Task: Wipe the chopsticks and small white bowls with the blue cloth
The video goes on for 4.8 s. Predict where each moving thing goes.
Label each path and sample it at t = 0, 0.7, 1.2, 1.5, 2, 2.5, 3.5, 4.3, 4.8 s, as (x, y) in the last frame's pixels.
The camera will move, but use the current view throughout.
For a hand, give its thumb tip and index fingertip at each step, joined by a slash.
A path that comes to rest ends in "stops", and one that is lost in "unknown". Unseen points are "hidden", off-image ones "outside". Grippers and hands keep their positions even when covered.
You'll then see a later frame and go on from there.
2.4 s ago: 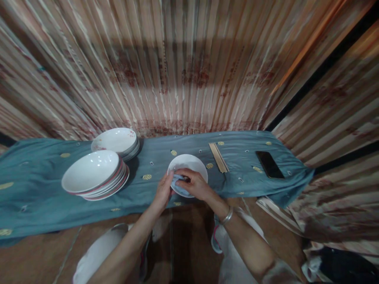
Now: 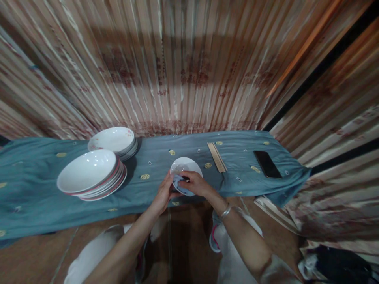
small white bowl: (186, 175) (189, 177) (186, 175) (185, 174) (187, 177) (186, 175) (185, 162) (200, 141) (201, 140)
blue cloth: (181, 185) (190, 166) (174, 174) (178, 187) (191, 175) (181, 187) (201, 188) (200, 160) (197, 165)
left hand: (176, 173)/(176, 167) (180, 178)/(177, 167) (169, 172)/(177, 169) (174, 176)/(176, 170) (178, 178)/(175, 168) (176, 177)/(175, 169) (174, 165)/(173, 159) (193, 157)/(189, 149) (197, 161)/(194, 155)
right hand: (179, 183)/(176, 181) (191, 162)/(190, 157) (175, 176)/(170, 170) (183, 191)/(176, 189) (195, 180)/(191, 181) (178, 187)/(174, 184) (193, 169)/(191, 171) (203, 148)/(203, 145) unknown

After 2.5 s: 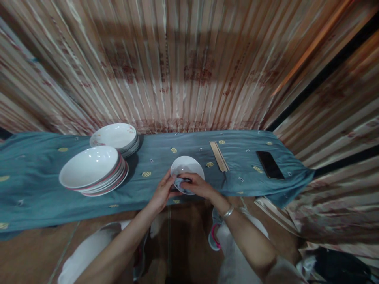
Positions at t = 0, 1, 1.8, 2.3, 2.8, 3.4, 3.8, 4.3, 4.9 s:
small white bowl: (187, 174) (186, 161) (202, 140) stops
blue cloth: (183, 185) (203, 186) (201, 159) (198, 164) (194, 170) (161, 175) (135, 167) (132, 168) (163, 172)
small white bowl: (89, 167) (89, 167) (89, 167) (89, 167) (89, 167) (89, 167) (87, 169) (86, 171) (129, 157)
left hand: (177, 176)/(176, 167) (176, 163)/(175, 157) (195, 155)/(190, 147) (199, 160)/(196, 153) (187, 168)/(185, 162) (149, 168)/(151, 165) (136, 170)/(133, 173) (134, 172)/(130, 172) (126, 164)/(136, 159)
right hand: (180, 185)/(175, 182) (195, 168)/(193, 170) (205, 147)/(205, 144) unknown

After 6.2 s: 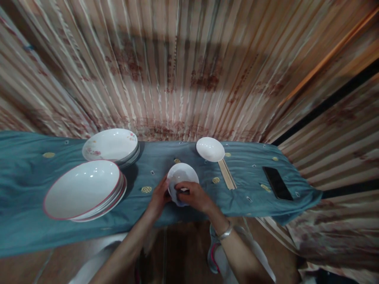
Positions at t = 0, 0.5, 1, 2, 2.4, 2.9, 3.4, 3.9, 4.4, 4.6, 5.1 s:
blue cloth: (177, 192) (180, 172) (182, 191) (185, 184) (183, 200) (175, 180) (182, 171) (185, 194) (180, 186) (180, 182) (188, 199)
left hand: (170, 179)/(171, 174) (174, 183)/(173, 174) (174, 182)/(170, 172) (174, 183)/(171, 173) (173, 182)/(171, 173) (173, 182)/(172, 173) (175, 183)/(172, 173) (176, 184)/(174, 173) (177, 185)/(175, 173) stops
right hand: (178, 194)/(173, 193) (184, 172)/(180, 171) (186, 194)/(179, 195) (190, 188)/(185, 186) (181, 198)/(178, 198) (175, 180)/(174, 173) (186, 170)/(184, 168) (188, 194)/(182, 195) (180, 188)/(175, 179) (183, 182)/(179, 176) (187, 195)/(185, 198)

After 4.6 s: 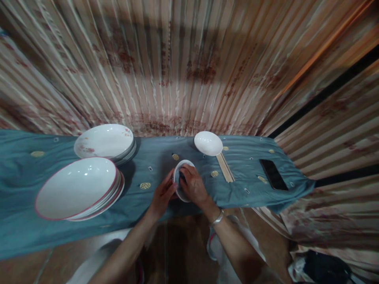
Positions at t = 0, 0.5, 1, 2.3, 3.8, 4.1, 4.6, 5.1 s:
blue cloth: (179, 177) (188, 193) (184, 198) (187, 162) (179, 176) (177, 185) (181, 164) (194, 170)
left hand: (179, 182)/(175, 170) (179, 181)/(174, 169) (176, 180)/(172, 169) (171, 179)/(169, 169) (171, 181)/(169, 171) (170, 181)/(169, 171) (175, 183)/(173, 171) (175, 183)/(172, 171)
right hand: (182, 177)/(178, 171) (186, 189)/(185, 192) (177, 198)/(174, 190) (188, 164)/(185, 157) (178, 176)/(176, 171) (172, 178)/(172, 172) (181, 166)/(179, 161) (197, 170)/(196, 168)

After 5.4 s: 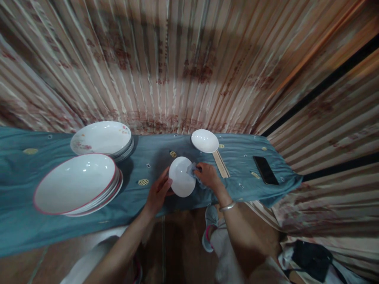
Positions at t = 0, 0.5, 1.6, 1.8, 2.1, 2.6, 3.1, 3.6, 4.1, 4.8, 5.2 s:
blue cloth: (194, 172) (184, 160) (173, 186) (173, 189) (184, 193) (189, 173) (178, 186) (172, 171) (182, 169) (179, 189) (180, 170)
left hand: (172, 178)/(169, 168) (173, 178)/(168, 168) (164, 174)/(168, 167) (169, 178)/(167, 168) (170, 178)/(168, 168) (169, 176)/(167, 167) (169, 177)/(167, 168) (170, 177)/(168, 168) (170, 176)/(167, 167) (174, 179)/(170, 168) (177, 180)/(173, 168)
right hand: (195, 170)/(195, 170) (186, 161)/(183, 157) (176, 191)/(170, 189) (179, 195)/(173, 194) (187, 196)/(181, 197) (194, 179)/(189, 179) (182, 190)/(175, 190) (173, 171)/(169, 169) (186, 169)/(182, 173) (172, 183)/(173, 181) (180, 165)/(181, 165)

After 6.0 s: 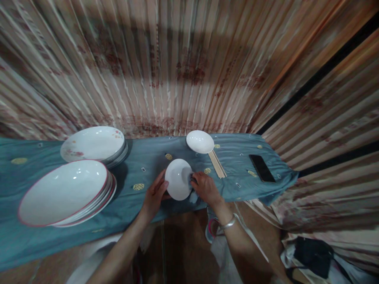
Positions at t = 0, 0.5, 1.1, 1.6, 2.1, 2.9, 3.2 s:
blue cloth: (191, 184) (186, 200) (186, 189) (182, 173) (168, 190) (204, 174) (204, 175)
small white bowl: (179, 179) (177, 177) (175, 177) (178, 180) (176, 178) (170, 177) (169, 175)
left hand: (169, 180)/(166, 171) (164, 178)/(163, 170) (163, 177)/(162, 169) (169, 180)/(166, 170) (162, 180)/(162, 172) (173, 197)/(174, 186) (173, 193)/(178, 191)
right hand: (193, 181)/(190, 181) (184, 196)/(183, 194) (183, 180)/(185, 179) (184, 171)/(182, 170) (170, 195)/(168, 194) (209, 168)/(205, 171) (209, 171)/(206, 169)

